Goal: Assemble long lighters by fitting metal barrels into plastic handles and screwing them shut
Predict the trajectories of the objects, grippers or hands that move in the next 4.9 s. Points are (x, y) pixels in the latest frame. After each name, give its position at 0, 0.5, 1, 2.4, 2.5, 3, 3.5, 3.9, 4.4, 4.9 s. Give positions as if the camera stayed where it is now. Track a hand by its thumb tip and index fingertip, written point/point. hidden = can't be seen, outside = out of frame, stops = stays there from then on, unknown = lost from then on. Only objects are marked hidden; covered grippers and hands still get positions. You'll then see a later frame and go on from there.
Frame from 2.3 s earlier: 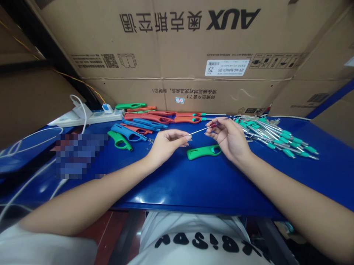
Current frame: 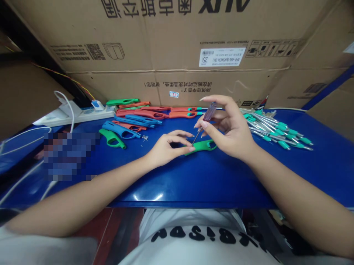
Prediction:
small purple-handled screwdriver: (204, 123) (204, 125) (200, 126) (198, 133) (197, 133) (194, 134) (199, 135) (199, 135) (194, 134) (195, 136)
left hand: (195, 151)/(195, 148) (195, 153)/(195, 149) (191, 156)/(196, 141) (195, 162)/(195, 155) stops
right hand: (200, 127)/(202, 100) (198, 130)/(198, 105) (198, 128)/(195, 104) (190, 136)/(185, 124) (192, 135)/(182, 119) (195, 131)/(184, 118) (189, 138)/(187, 127) (192, 132)/(188, 126) (196, 130)/(182, 118) (191, 137)/(185, 130)

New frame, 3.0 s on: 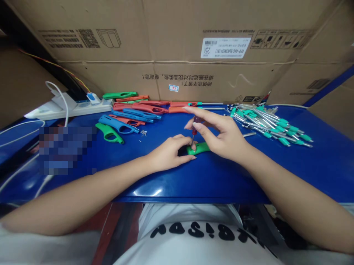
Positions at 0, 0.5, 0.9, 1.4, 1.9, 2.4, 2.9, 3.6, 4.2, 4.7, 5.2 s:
small purple-handled screwdriver: (195, 129) (200, 130) (200, 130) (194, 129) (196, 131) (197, 130) (194, 129) (195, 132) (192, 131) (189, 130) (202, 121)
right hand: (196, 126)/(184, 112) (190, 133)/(187, 122) (193, 127)/(188, 120) (197, 125)/(182, 112) (192, 132)/(185, 124) (193, 130)/(186, 124) (195, 128)/(181, 117) (193, 129)/(186, 126) (188, 135)/(185, 127) (196, 137)/(176, 123) (191, 139)/(174, 135)

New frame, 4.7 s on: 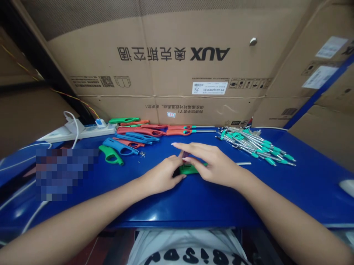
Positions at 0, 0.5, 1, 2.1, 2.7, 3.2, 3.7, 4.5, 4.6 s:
green long lighter: (199, 169) (196, 168) (192, 164) (189, 125) stops
small purple-handled screwdriver: (183, 153) (194, 145) (203, 139) hidden hidden hidden hidden hidden hidden
left hand: (185, 176)/(190, 168) (187, 175)/(189, 169) (173, 175)/(180, 162) (172, 127)/(176, 123) (174, 127)/(177, 124) (173, 128)/(174, 124) (179, 132)/(174, 127) (174, 129)/(170, 127) (165, 124)/(163, 122)
right hand: (188, 159)/(172, 148) (185, 161)/(170, 157) (203, 137)/(201, 138) (230, 141)/(232, 143) stops

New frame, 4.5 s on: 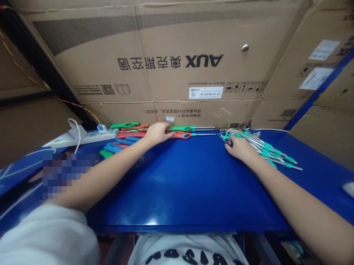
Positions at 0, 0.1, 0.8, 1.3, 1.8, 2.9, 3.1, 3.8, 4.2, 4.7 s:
red lighter handle half: hidden hidden (153, 125) (187, 159) (188, 165) (193, 175) (192, 174) (186, 167) (186, 168) (182, 168)
red lighter handle half: hidden hidden (153, 123) (186, 157) (187, 163) (181, 158) stops
metal barrel with wires: hidden hidden hidden hidden hidden hidden hidden (262, 150) (258, 148) (248, 134)
left hand: (172, 132)/(169, 130) (163, 128)/(162, 126) (156, 128)/(154, 127) (189, 161)/(189, 160) (178, 170)/(182, 156) (184, 186)/(183, 173) (181, 181)/(180, 173) (175, 173)/(174, 167) (176, 174)/(176, 168) (171, 172)/(172, 169)
right hand: (226, 144)/(229, 146) (226, 144)/(228, 146) (226, 144)/(229, 146) (213, 143)/(216, 143) (201, 170)/(200, 166) (234, 141)/(240, 143) (250, 149)/(251, 147) (254, 151)/(250, 149) (248, 148)/(248, 146) (243, 136)/(244, 135)

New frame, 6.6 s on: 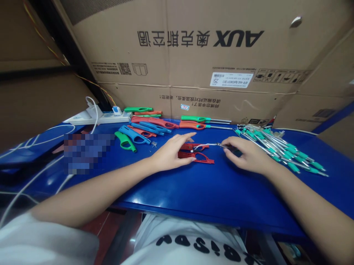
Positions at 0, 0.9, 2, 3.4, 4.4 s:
metal barrel with wires: (231, 149) (222, 151) (222, 152) (223, 151) (224, 161)
left hand: (194, 160)/(197, 135) (193, 147)/(191, 142) (191, 144)/(192, 142) (192, 148)/(192, 145) (193, 154)/(193, 153)
right hand: (226, 151)/(222, 149) (219, 153)/(213, 149) (216, 155)/(206, 148) (219, 154)/(207, 146) (217, 160)/(216, 163)

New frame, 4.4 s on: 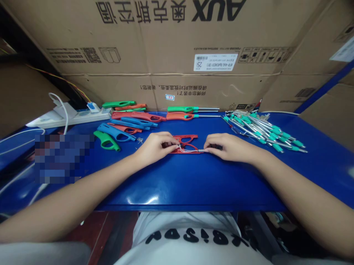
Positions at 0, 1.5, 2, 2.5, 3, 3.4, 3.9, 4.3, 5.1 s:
red lighter handle half: (183, 149) (182, 153) (181, 159) (180, 159) (180, 165) (179, 167) (179, 163) stops
metal barrel with wires: (212, 150) (211, 150) (207, 154) (207, 155) (207, 156) stops
left hand: (180, 147)/(181, 146) (178, 158)/(186, 149) (182, 165)/(193, 154) (182, 162)/(192, 156) (180, 162)/(191, 159) (182, 162)/(191, 161) (185, 169)/(188, 163) (185, 167)/(186, 166) (185, 167)/(186, 167)
right hand: (206, 150)/(206, 153) (205, 153)/(208, 152) (201, 159)/(199, 158) (200, 159)/(198, 159) (201, 161)/(198, 162) stops

